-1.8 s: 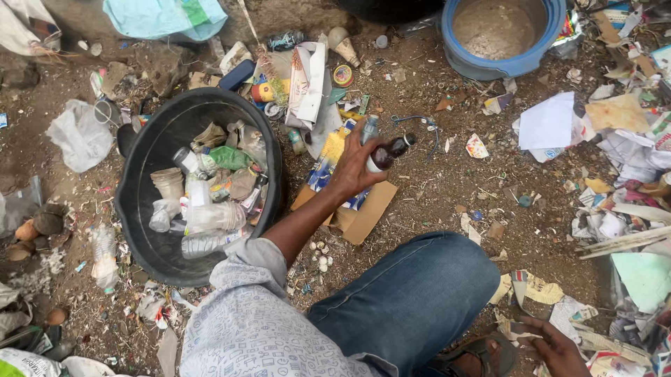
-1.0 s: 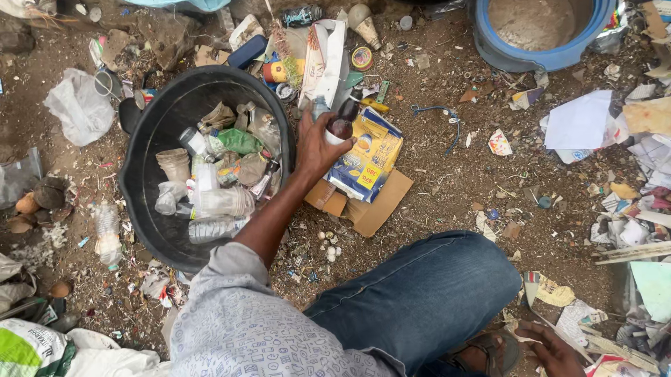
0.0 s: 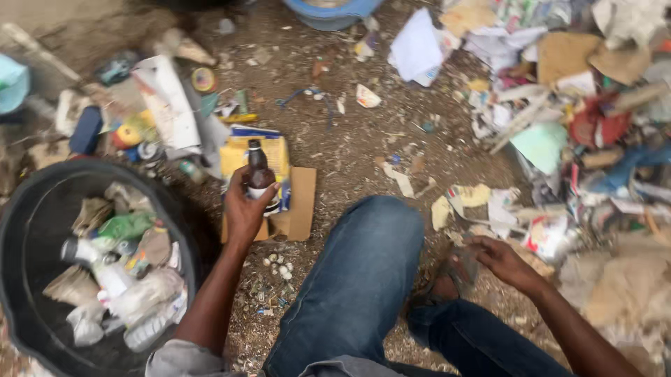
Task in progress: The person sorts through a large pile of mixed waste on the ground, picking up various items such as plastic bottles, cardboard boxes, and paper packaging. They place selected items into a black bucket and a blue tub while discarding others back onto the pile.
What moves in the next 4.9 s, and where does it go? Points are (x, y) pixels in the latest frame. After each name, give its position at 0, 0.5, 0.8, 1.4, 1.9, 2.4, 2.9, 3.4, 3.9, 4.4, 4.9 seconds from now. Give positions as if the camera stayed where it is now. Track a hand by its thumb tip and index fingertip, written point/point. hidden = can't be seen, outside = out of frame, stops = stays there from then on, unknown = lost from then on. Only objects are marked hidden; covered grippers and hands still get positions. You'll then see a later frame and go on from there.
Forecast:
brown glass bottle with white label: (259, 176) (555, 219) (509, 348) outside stops
crumpled newspaper scraps: hidden (520, 269) (520, 269) (520, 269) (520, 269) (520, 269) (520, 269) (520, 269) (509, 273) (456, 233) (475, 207)
grey strip with red stripe: hidden hidden (465, 220) (465, 220) (465, 220) (465, 220) (465, 220) (465, 220) (465, 220) (468, 219) (588, 201)
left hand: (278, 184)/(259, 167) (495, 225)/(491, 187) (397, 215)/(400, 191) (399, 200)/(405, 183) (405, 199)/(411, 184) (442, 259)/(442, 262) (411, 221)/(416, 231) (404, 219)/(404, 226) (400, 240)/(395, 227) (421, 213)/(432, 198) (510, 170)/(515, 167)
right hand: (476, 254)/(465, 241) (480, 230)/(520, 194) (452, 322)/(473, 329) outside (511, 326)/(513, 327) (448, 278)/(449, 272) (492, 319)/(494, 310) (510, 342)/(516, 336) (498, 284)/(506, 277) (442, 250)/(443, 235) (455, 232)/(452, 217)

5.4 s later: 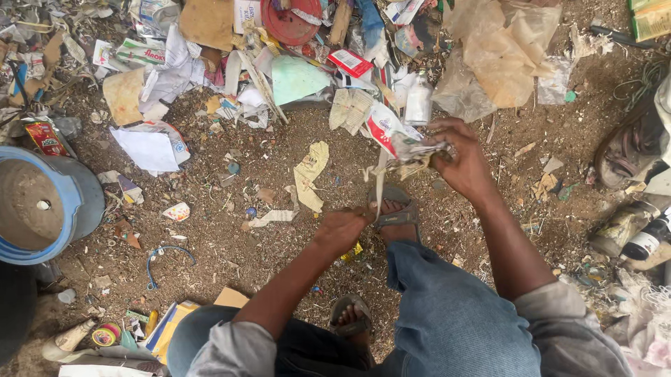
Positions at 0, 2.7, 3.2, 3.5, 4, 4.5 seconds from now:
crumpled newspaper scraps: (411, 157) (377, 102) (346, 128) (321, 167) (288, 217) (365, 153)
grey strip with red stripe: (382, 173) hidden (338, 189) (326, 155) stops
yellowed newspaper piece: (310, 174) (310, 174) (310, 174) (299, 197) (282, 234) hidden
left hand: (356, 225)/(366, 222) outside (232, 346)/(230, 339) (221, 242)/(214, 226) (424, 299)/(433, 280) (401, 308)/(407, 292)
right hand: (428, 160)/(423, 149) (380, 88)/(377, 88) (360, 112)/(348, 112) (330, 150)/(324, 152) (301, 202)/(272, 206) (373, 134)/(375, 134)

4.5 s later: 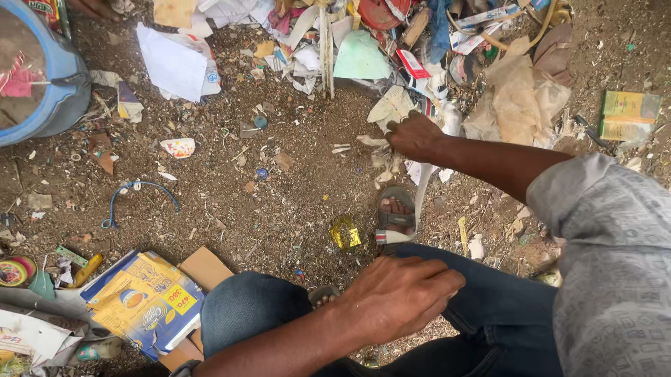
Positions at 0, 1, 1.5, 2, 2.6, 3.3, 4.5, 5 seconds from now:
crumpled newspaper scraps: (386, 157) (394, 196) (507, 255) (486, 271) (552, 189) (388, 189) hidden hidden
grey strip with red stripe: (423, 183) (423, 183) (509, 220) (518, 239) (512, 236) stops
tan plastic sheet: (516, 103) (516, 103) (516, 103) (516, 103) (588, 151) (619, 200) hidden hidden
grey tape roll: hidden hidden hidden hidden (471, 132) (471, 132) outside hidden
left hand: (444, 297)/(452, 283) (371, 246)/(375, 242) (367, 238)/(376, 229) (361, 242)/(364, 234) (337, 228)/(341, 218) (384, 213)/(369, 179) unknown
right hand: (399, 142)/(399, 143) (406, 200)/(407, 184) (525, 284)/(517, 254) (502, 277)/(486, 263) (575, 197)/(584, 185) (384, 206)/(397, 177) outside outside

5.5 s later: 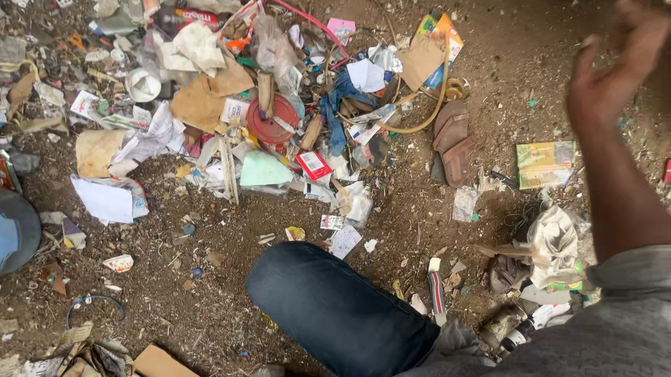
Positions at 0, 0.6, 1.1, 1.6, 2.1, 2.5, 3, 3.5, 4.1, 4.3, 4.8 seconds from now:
crumpled newspaper scraps: (79, 356) outside (159, 304) (196, 293) (126, 287) (112, 242) (120, 242) stops
flat clear bottle: (359, 205) (358, 205) (243, 210) (181, 285) (209, 272) (215, 270) (206, 291) (182, 304) outside outside outside
small bottle cap: hidden hidden (259, 173) (192, 236) (217, 231) (222, 231) (218, 256) (179, 273) outside (185, 375) (197, 361)
left hand: (156, 345)/(160, 336) outside (166, 320)/(164, 308) (192, 311)/(170, 301) (132, 319)/(102, 310) (109, 268)/(71, 283) (207, 310)/(199, 293) (185, 321)/(178, 307) outside outside outside
right hand: (540, 85)/(544, 72) (350, 212)/(361, 192) (259, 191)/(252, 166) (201, 254)/(190, 239) (220, 250)/(211, 232) (223, 249)/(215, 231) (202, 252)/(231, 252) (175, 274)/(190, 266) outside outside (202, 369)/(192, 360)

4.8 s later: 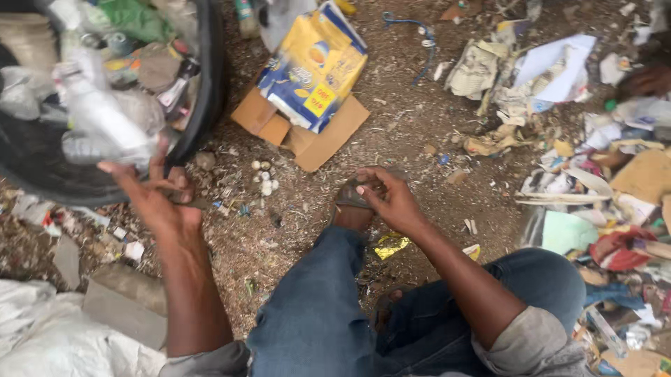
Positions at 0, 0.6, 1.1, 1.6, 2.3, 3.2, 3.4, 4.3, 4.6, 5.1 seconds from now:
flat clear bottle: (105, 105) (121, 68) (135, 35) stops
small bottle cap: (363, 183) (568, 263) (564, 269) hidden hidden hidden hidden hidden hidden hidden
left hand: (117, 171)/(151, 158) (361, 144)/(381, 159) (385, 170)/(392, 151) (293, 189)/(302, 191) (356, 154)/(358, 166) (354, 170)/(357, 147) (368, 175)/(373, 155) (393, 162)/(402, 152) (446, 209)/(451, 202) (410, 275)/(423, 271)
right hand: (358, 192)/(358, 174) (575, 264)/(573, 252) (570, 276)/(573, 263) (471, 201)/(460, 192) (442, 168)/(439, 164) (457, 142)/(452, 138) (453, 107)/(450, 117) (549, 350)/(549, 345) (468, 306)/(485, 296) (425, 309)/(419, 310)

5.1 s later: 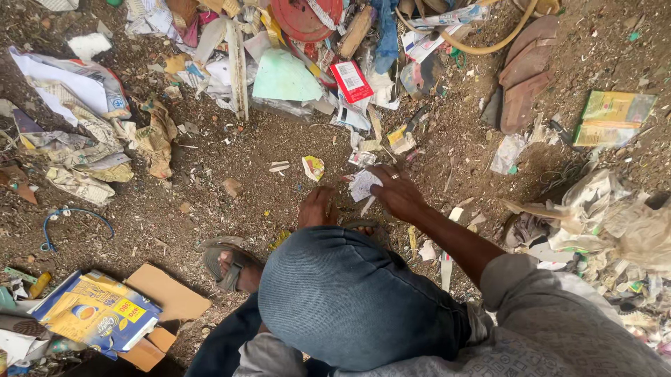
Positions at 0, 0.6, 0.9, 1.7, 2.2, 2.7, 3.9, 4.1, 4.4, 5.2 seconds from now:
white paper slip: (364, 185) (325, 181) (301, 180) (290, 177) (285, 168) hidden hidden hidden hidden hidden
small red packet: (351, 81) (351, 81) (349, 100) (304, 176) (300, 165) hidden hidden hidden hidden hidden
blue and white sachet: (351, 115) (351, 115) (340, 111) (345, 157) stops
dirty brown cardboard piece: hidden hidden hidden hidden (382, 88) (277, 156) (255, 151) (238, 141) (229, 152) (115, 118)
yellow and white printed package: hidden hidden hidden (307, 51) (307, 51) (328, 59) (326, 113) (326, 113) (326, 113) (319, 83)
left hand: (334, 206)/(334, 190) (319, 174)/(317, 170) (297, 170)/(294, 162) (298, 163)/(294, 156) (291, 155)/(287, 148) (277, 162)/(274, 154) (261, 146)/(258, 150) (244, 138)/(241, 137) (225, 143)/(225, 147) (124, 117)/(62, 124)
right hand: (378, 191)/(380, 195) (357, 132)/(353, 120) (364, 116)/(350, 101) (352, 76)/(344, 55) (412, 112)/(406, 107) (374, 70)/(371, 60) (209, 125)/(191, 99) (93, 279)/(51, 255) (68, 278)/(53, 261) (357, 98)/(354, 90)

